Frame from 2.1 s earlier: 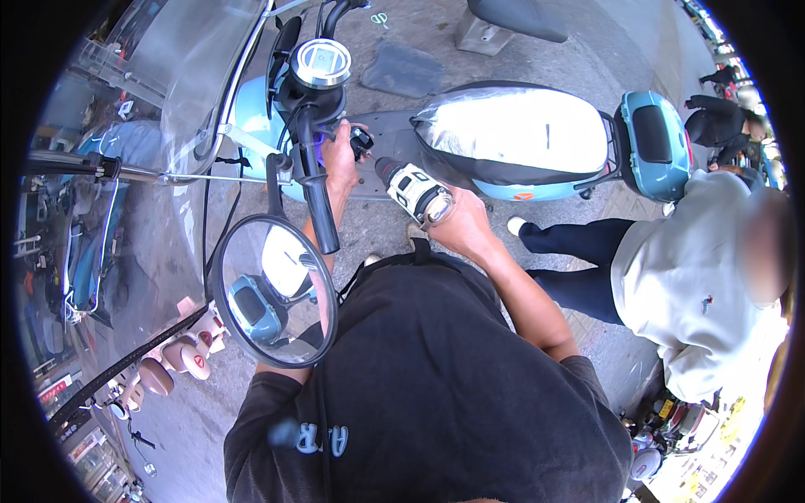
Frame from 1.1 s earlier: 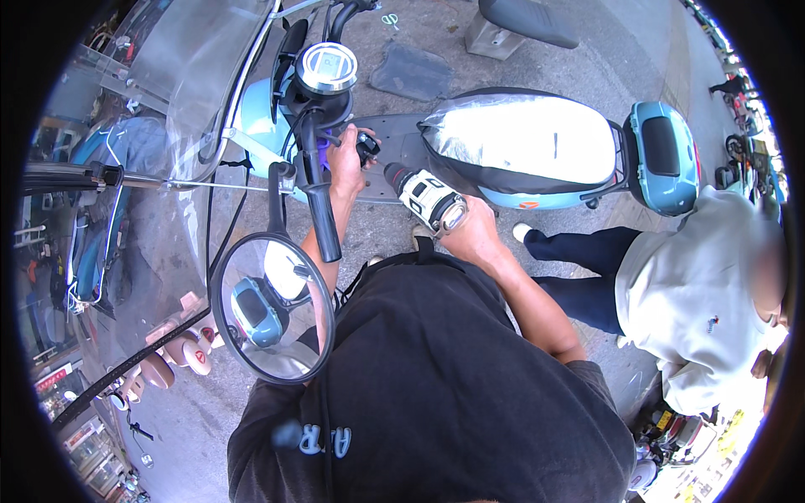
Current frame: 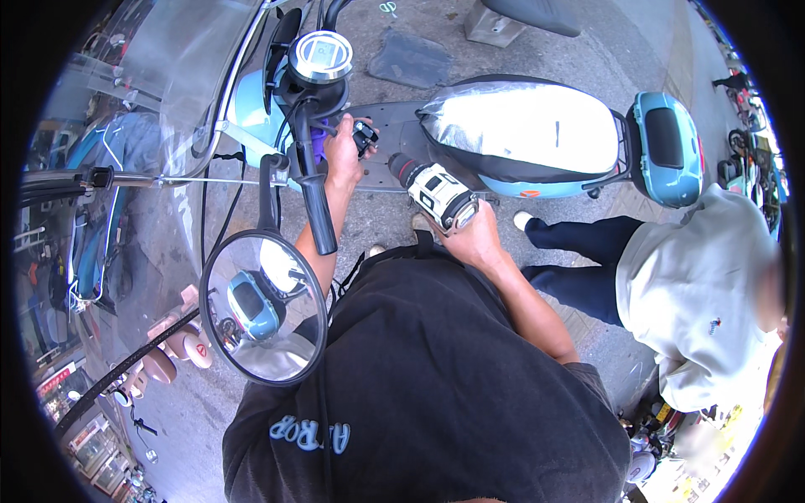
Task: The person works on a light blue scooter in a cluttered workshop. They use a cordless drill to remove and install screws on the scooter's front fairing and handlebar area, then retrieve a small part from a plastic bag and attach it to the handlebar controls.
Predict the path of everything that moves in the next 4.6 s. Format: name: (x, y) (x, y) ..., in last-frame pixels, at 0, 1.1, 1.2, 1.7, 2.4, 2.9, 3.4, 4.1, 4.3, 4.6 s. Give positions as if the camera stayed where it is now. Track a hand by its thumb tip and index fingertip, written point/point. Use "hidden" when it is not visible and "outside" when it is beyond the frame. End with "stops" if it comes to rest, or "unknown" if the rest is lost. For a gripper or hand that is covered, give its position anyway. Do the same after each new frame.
white and black cordless drill: (435, 192) (484, 144) (489, 127) (505, 120) stops
black handlebar switch housing: (364, 136) (351, 152) (349, 153) (355, 149) (354, 149) (354, 151) (352, 156) (354, 153) (355, 153) (351, 159)
small black switch part: hidden hidden hidden hidden hidden hidden hidden hidden (365, 127) (407, 131)
left hand: (346, 115)/(368, 123) (361, 157)/(347, 131) (360, 165)/(344, 134) (367, 163)/(345, 136) (370, 162)/(346, 137) (369, 164)/(347, 141) (366, 165)/(351, 142) (364, 165)/(350, 143) (364, 164)/(348, 142) (361, 171)/(344, 145)
right hand: (432, 218)/(439, 205) (483, 172)/(494, 160) (496, 149)/(507, 135) (518, 139)/(526, 127) (373, 145)/(366, 136) (385, 146)/(376, 142) (387, 155)/(367, 145) (376, 145)/(365, 136) (381, 130)/(373, 121) (421, 136)/(418, 127)

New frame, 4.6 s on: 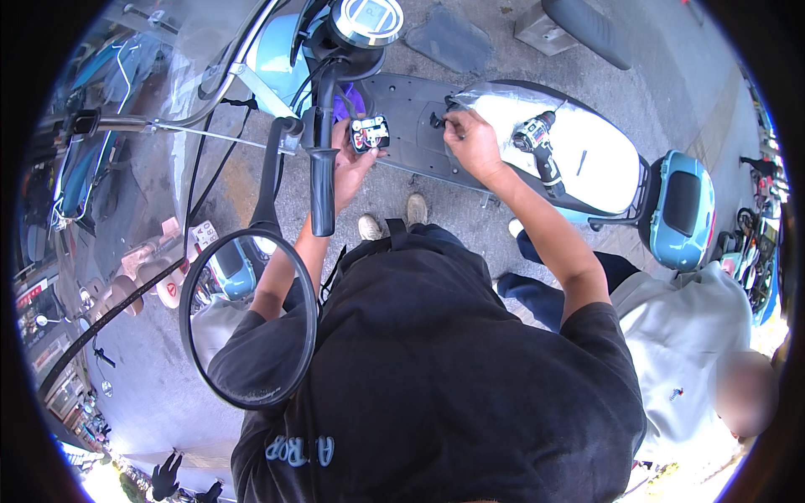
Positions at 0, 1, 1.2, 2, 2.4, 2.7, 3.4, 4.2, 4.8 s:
black handlebar switch housing: (369, 133) (367, 141) (357, 149) (353, 142) (367, 132) (373, 127) (370, 124) stops
small black switch part: (436, 121) (400, 119) (405, 123) stops
left hand: (376, 149)/(365, 117) (367, 153)/(340, 134) (362, 156)/(340, 132) (359, 150)/(361, 126) (386, 140)/(358, 125) (392, 132)/(371, 121) (388, 138)/(371, 119) (362, 137)/(366, 123) (365, 133)/(366, 120)
right hand: (448, 127)/(447, 117) (403, 126)/(403, 124) (408, 131)/(407, 127) (531, 158)/(547, 144) (537, 160)/(550, 148) (545, 157)/(554, 140) (389, 116)/(385, 110) (392, 114)/(386, 106) (395, 109)/(388, 102)

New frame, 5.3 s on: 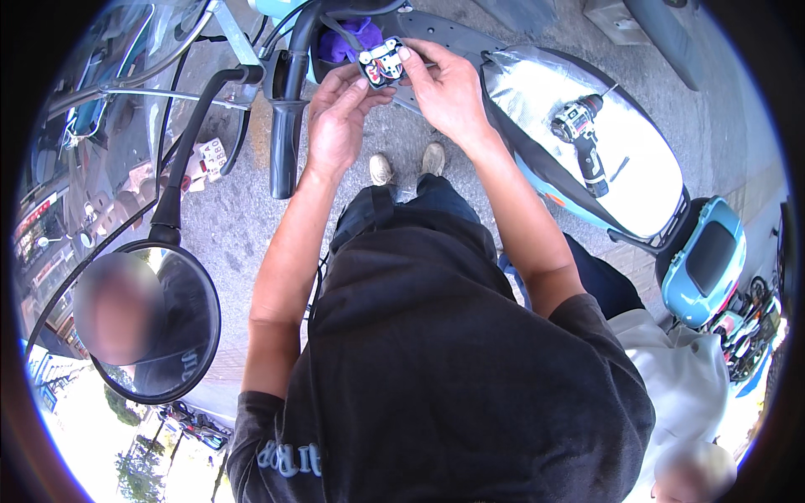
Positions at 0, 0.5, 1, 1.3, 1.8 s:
black handlebar switch housing: (384, 63) (384, 61) (376, 73) (365, 68) (348, 57)
left hand: (360, 79)/(369, 64) (361, 78)/(375, 62) (351, 79)/(367, 64) (334, 73)/(356, 63) (326, 103)/(324, 97)
right hand: (401, 54)/(402, 44) (400, 51)/(402, 38) (414, 64)/(424, 52) (464, 126)/(473, 123) (403, 114)/(404, 116)

